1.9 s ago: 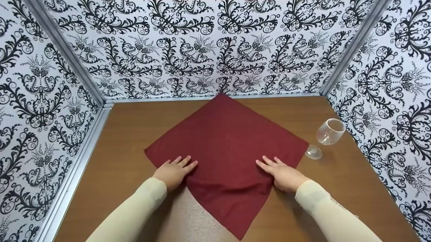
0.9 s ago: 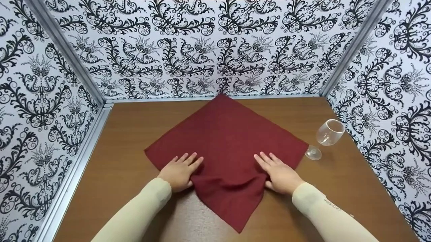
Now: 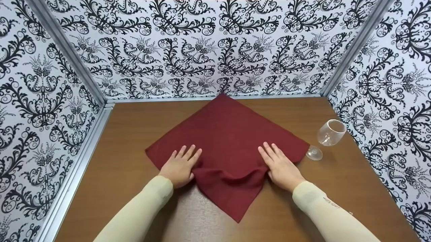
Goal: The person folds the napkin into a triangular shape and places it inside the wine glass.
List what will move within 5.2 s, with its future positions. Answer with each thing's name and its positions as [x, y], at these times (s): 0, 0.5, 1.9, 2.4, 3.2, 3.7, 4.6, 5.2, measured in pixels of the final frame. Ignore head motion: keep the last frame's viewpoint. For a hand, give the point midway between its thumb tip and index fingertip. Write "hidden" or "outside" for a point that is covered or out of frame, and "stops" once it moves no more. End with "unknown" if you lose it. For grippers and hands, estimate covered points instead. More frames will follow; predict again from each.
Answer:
left hand: [198, 163] [196, 157] [190, 165] [190, 155] [192, 159] [192, 158] stops

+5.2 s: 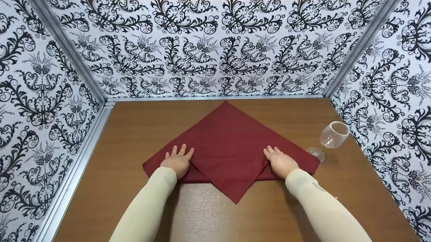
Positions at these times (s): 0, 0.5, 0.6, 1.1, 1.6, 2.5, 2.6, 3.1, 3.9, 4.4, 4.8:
right hand: [270, 156] [272, 161] [272, 162] [266, 158] [266, 154] [267, 151] [266, 150] [267, 154] [267, 149] [268, 153] [261, 154]

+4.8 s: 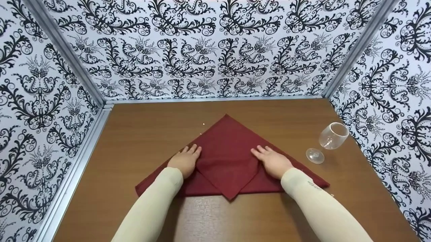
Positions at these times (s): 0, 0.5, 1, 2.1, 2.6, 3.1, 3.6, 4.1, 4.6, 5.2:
left hand: [198, 155] [197, 150] [198, 154] [205, 155] [208, 153] [209, 154] [208, 148] [207, 144] [206, 144] [205, 153]
right hand: [260, 156] [264, 150] [262, 154] [260, 156] [259, 154] [252, 159] [252, 150] [256, 141] [256, 141] [258, 153]

